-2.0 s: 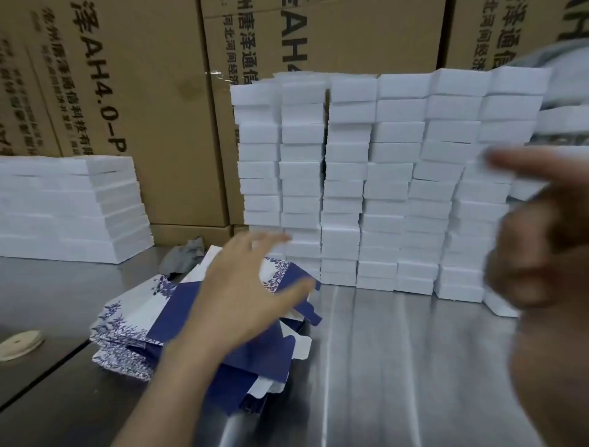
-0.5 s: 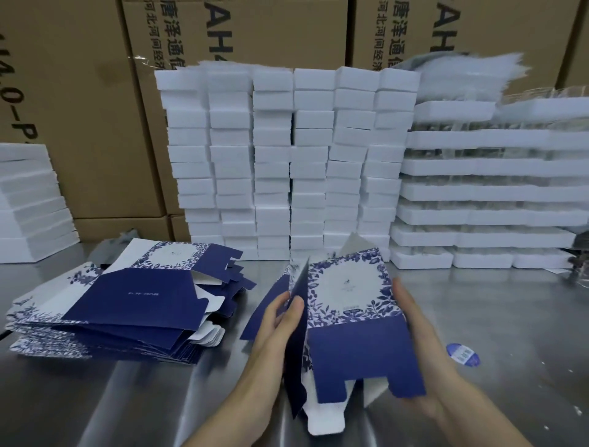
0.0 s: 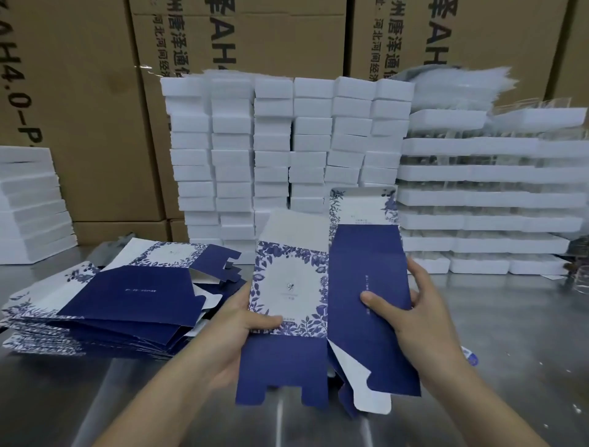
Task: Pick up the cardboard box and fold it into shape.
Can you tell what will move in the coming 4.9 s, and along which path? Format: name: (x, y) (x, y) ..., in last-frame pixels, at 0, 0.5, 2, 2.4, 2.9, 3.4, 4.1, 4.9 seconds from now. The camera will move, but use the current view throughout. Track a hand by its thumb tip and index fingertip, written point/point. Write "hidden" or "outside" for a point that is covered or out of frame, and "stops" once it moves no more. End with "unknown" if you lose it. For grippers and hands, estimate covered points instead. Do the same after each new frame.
blue and white floral cardboard box: (329, 300) (322, 299) (319, 282) (333, 268) (392, 249) (342, 272) (315, 269) (311, 257)
left hand: (283, 321)/(291, 281) (274, 292)/(278, 264) (262, 283)/(294, 252) (278, 310)/(327, 284) (309, 313)/(313, 263) (307, 298)/(323, 348) (287, 302)/(324, 309) (291, 296)/(315, 295)
right hand: (362, 295)/(391, 254) (381, 275)/(367, 268) (389, 291)/(356, 260) (354, 299)/(396, 289) (382, 282)/(371, 296) (314, 307)/(321, 350) (336, 305)/(349, 340) (362, 280)/(361, 326)

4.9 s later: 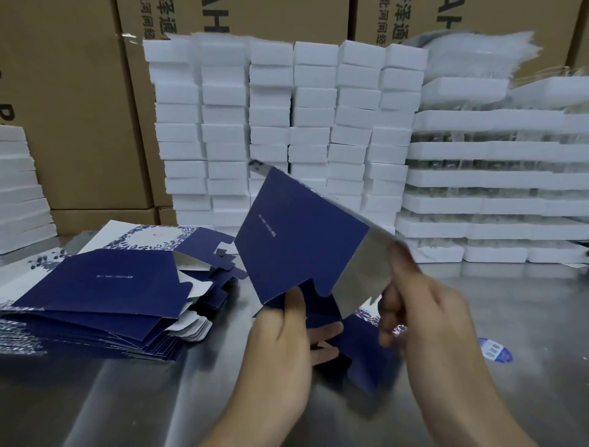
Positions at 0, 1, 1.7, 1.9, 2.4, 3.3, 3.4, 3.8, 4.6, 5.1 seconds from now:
blue and white floral cardboard box: (315, 241) (372, 262) (349, 260) (348, 261) (346, 254) (338, 292) (334, 295) (322, 290) (302, 244) (345, 229)
left hand: (294, 279)/(325, 277) (332, 309)/(336, 350) (316, 310)/(317, 347) (321, 310)/(315, 334) (313, 297)/(306, 318) (324, 297)/(295, 276) (326, 292)/(294, 272) (286, 278)/(275, 265) (279, 287)/(285, 289) (335, 327)/(328, 307)
right hand: (393, 250)/(386, 313) (361, 295)/(386, 350) (365, 304)/(355, 335) (370, 301)/(363, 332) (392, 273)/(375, 276) (396, 267)/(391, 258) (395, 269)/(385, 261) (371, 285)/(374, 239) (320, 313)/(340, 349) (371, 281)/(378, 307)

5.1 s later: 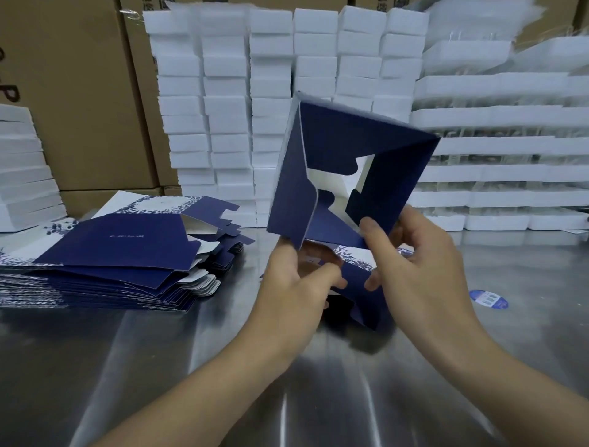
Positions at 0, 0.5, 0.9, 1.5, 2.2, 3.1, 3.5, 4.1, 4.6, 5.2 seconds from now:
blue and white floral cardboard box: (345, 173) (318, 217) (322, 194) (336, 201) (350, 196) (342, 186) (350, 189) (353, 180) (346, 182) (318, 199)
left hand: (337, 265)/(331, 252) (292, 246)/(272, 182) (323, 242)/(286, 186) (311, 229)/(291, 194) (319, 234)/(303, 193) (312, 234)/(340, 238) (310, 239)/(350, 249) (315, 240)/(353, 257) (318, 239)/(342, 272) (303, 252)/(351, 260)
right hand: (371, 219)/(377, 244) (377, 228)/(379, 205) (349, 260)/(364, 185) (360, 222)/(401, 165) (348, 226)/(379, 191) (356, 230)/(348, 267) (364, 236)/(354, 265) (345, 241)/(347, 273) (337, 254)/(336, 276) (349, 244)/(344, 272)

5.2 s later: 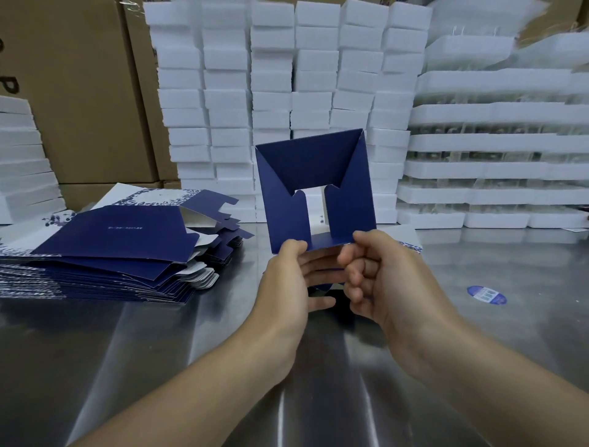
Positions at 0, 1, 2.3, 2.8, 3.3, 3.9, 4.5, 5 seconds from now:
blue and white floral cardboard box: (318, 192) (309, 188) (321, 195) (331, 198) (330, 200) (328, 199) (332, 184) (320, 186)
left hand: (301, 245)/(350, 253) (304, 240)/(334, 250) (289, 205)/(300, 195) (306, 208)/(301, 193) (314, 213)/(297, 194) (299, 208)/(284, 188) (267, 207)/(279, 173) (283, 186)/(298, 188)
right hand: (348, 237)/(342, 264) (342, 238)/(336, 249) (359, 239)/(346, 207) (356, 220)/(353, 207) (355, 224)/(349, 212) (332, 235)/(332, 228) (377, 210)/(354, 223) (338, 245)/(363, 203)

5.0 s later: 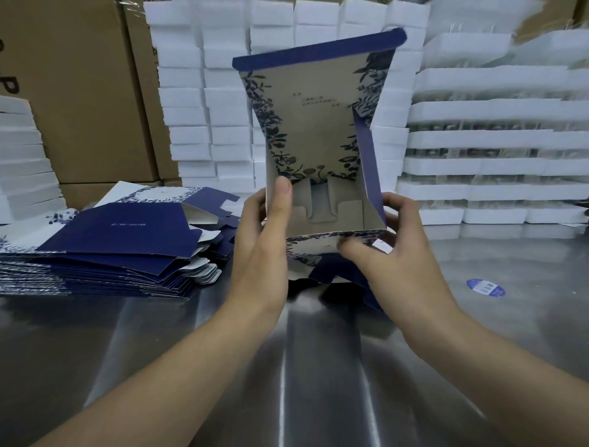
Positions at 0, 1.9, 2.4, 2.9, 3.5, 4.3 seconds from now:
blue and white floral cardboard box: (322, 180) (378, 216) (372, 207) (324, 215) (308, 204) (313, 188)
left hand: (287, 179)/(301, 181) (350, 247)/(358, 187) (364, 235)/(320, 176) (309, 219)/(285, 201) (290, 213)/(294, 234) (305, 216)/(338, 278)

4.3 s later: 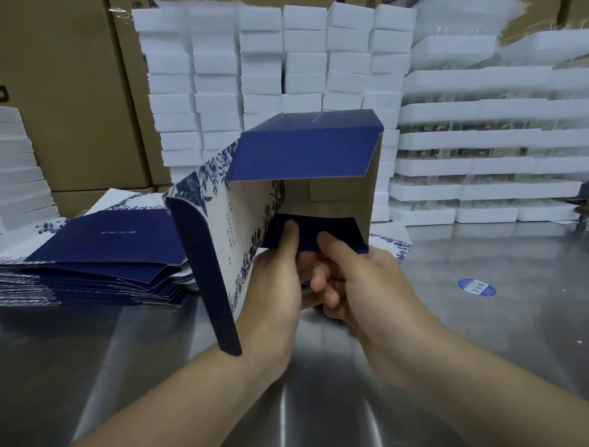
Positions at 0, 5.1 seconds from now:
blue and white floral cardboard box: (299, 194) (338, 188)
left hand: (293, 220)/(326, 283) (268, 182)/(318, 184)
right hand: (318, 237)/(320, 286) (335, 214)/(346, 194)

